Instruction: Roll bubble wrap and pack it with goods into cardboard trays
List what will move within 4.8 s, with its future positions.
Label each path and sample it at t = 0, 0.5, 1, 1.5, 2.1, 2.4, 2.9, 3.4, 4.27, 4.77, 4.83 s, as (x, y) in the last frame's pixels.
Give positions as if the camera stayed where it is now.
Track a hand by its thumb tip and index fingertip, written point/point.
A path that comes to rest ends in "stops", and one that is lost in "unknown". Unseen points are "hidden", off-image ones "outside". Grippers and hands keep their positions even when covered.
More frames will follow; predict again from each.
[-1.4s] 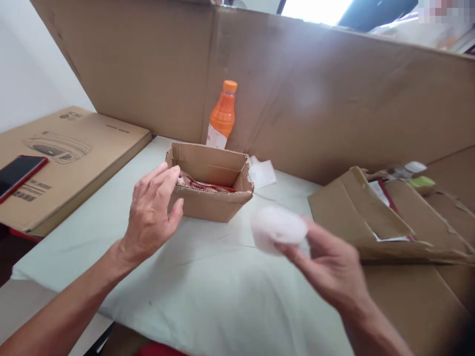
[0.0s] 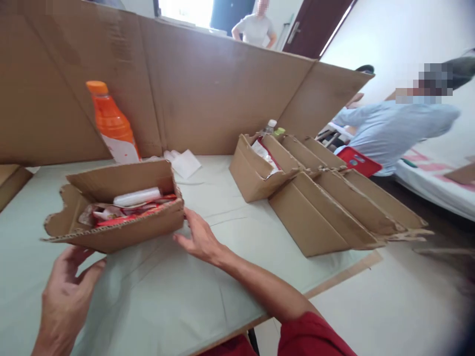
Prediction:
cardboard tray with red snack packets: (119, 211) (298, 238) (305, 222) (292, 219) stops
rolled bubble wrap: (137, 198) (295, 228) (308, 221) (304, 217) hidden hidden hidden hidden (226, 248) (187, 262) (186, 264)
left hand: (104, 256)/(88, 238) (256, 248)/(236, 219) (275, 260)/(267, 226) outside/(249, 324) outside (115, 284)/(119, 263) (115, 287)/(117, 269) (115, 290)/(116, 270) (248, 278)/(235, 245) (193, 263)/(190, 254) (192, 264)/(190, 255)
right hand: (175, 236)/(176, 208) (298, 304)/(306, 286) (290, 293)/(291, 273) (254, 296)/(246, 287) (171, 335)/(161, 338) (174, 325)/(166, 326) (233, 307)/(220, 297) (297, 220)/(289, 213) (292, 252)/(281, 252) (260, 170)/(260, 169) unknown

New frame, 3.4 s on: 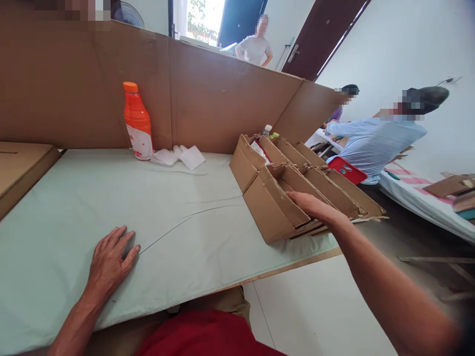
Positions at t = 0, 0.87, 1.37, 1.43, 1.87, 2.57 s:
rolled bubble wrap: hidden (226, 220) (192, 234) (191, 235) (190, 234) (172, 224)
left hand: (135, 245)/(134, 233) (243, 226)/(234, 212) (199, 227)/(195, 226) (199, 228)/(195, 227) (194, 229)/(193, 226) (172, 219)/(173, 212)
right hand: (285, 204)/(279, 199) (273, 198)/(267, 201) (258, 165)/(258, 163) unknown

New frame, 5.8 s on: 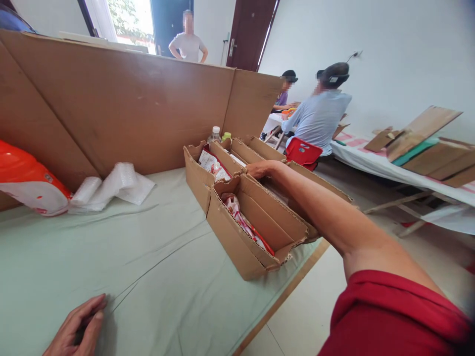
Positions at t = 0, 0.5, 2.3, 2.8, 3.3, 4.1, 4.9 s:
small bubble wrap piece: hidden (257, 146) (70, 206) stops
folded bubble wrap piece: hidden hidden (121, 144) (81, 180) stops
long bubble wrap sheet: hidden hidden hidden hidden (298, 170) (96, 314) (45, 215)

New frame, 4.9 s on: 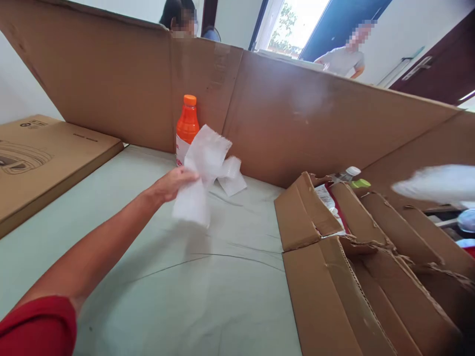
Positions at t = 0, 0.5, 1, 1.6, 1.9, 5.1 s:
cardboard tray with red snack packets: (349, 302) (349, 302) (349, 302) (349, 302) (341, 305) (136, 201)
long bubble wrap sheet: (199, 176) (216, 169) stops
white bubble wrap strip: hidden (207, 190) (201, 176) (203, 194) stops
left hand: (198, 176)/(198, 175) (177, 197)/(178, 184) (176, 196)/(179, 187) (175, 196)/(177, 188) (172, 198)/(175, 188) (120, 225)/(112, 213)

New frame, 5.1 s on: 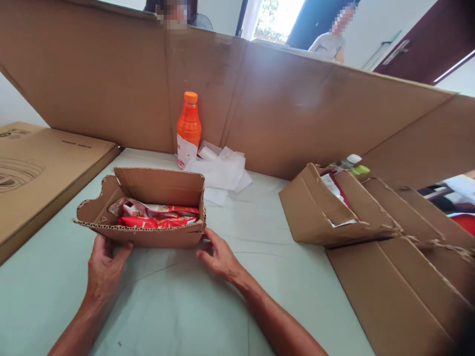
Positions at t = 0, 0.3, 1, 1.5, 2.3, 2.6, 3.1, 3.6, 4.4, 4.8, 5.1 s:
white bubble wrap strip: (216, 196) (216, 196) (233, 240) (220, 281) (218, 311) (217, 295) (216, 331) (240, 229) (155, 201) (164, 201) (173, 200)
left hand: (132, 237)/(121, 225) (133, 236)/(121, 226) (128, 261)/(94, 242) (206, 309)/(214, 289) (201, 311)/(207, 288) (203, 301)/(198, 271) (209, 334)/(209, 280) (153, 278)/(160, 256) (146, 265)/(154, 252) (110, 255)/(101, 236) (118, 225)/(102, 206)
right hand: (201, 250)/(197, 228) (237, 202)/(236, 184) (241, 291)/(244, 262) outside/(245, 340) (230, 317)/(223, 303) (225, 314)/(218, 296) (223, 341)/(221, 291) (242, 234)/(244, 213) (167, 204)/(167, 210) (227, 195)/(221, 188) (195, 240)/(194, 219)

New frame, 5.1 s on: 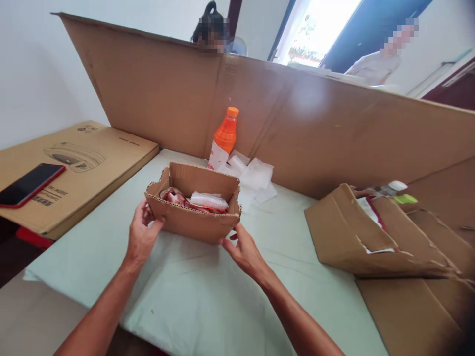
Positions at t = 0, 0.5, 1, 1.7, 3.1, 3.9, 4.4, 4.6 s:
cardboard tray with red snack packets: (194, 205) (208, 215) (168, 189) hidden (148, 138) stops
cardboard tray with white snack bags: (353, 232) (353, 232) (353, 232) (353, 232) (364, 238) (307, 296) (217, 208) (206, 199)
white bubble wrap strip: (209, 201) (208, 202) (172, 179) hidden hidden hidden hidden hidden
left hand: (165, 214)/(153, 197) (179, 253)/(156, 224) (163, 225)/(122, 201) unknown
right hand: (225, 241)/(224, 222) (230, 222)/(232, 213) (191, 205)/(200, 189) (167, 208)/(160, 202) (373, 240)/(378, 236) outside/(375, 332) (268, 240)/(255, 231) (255, 226)/(249, 218)

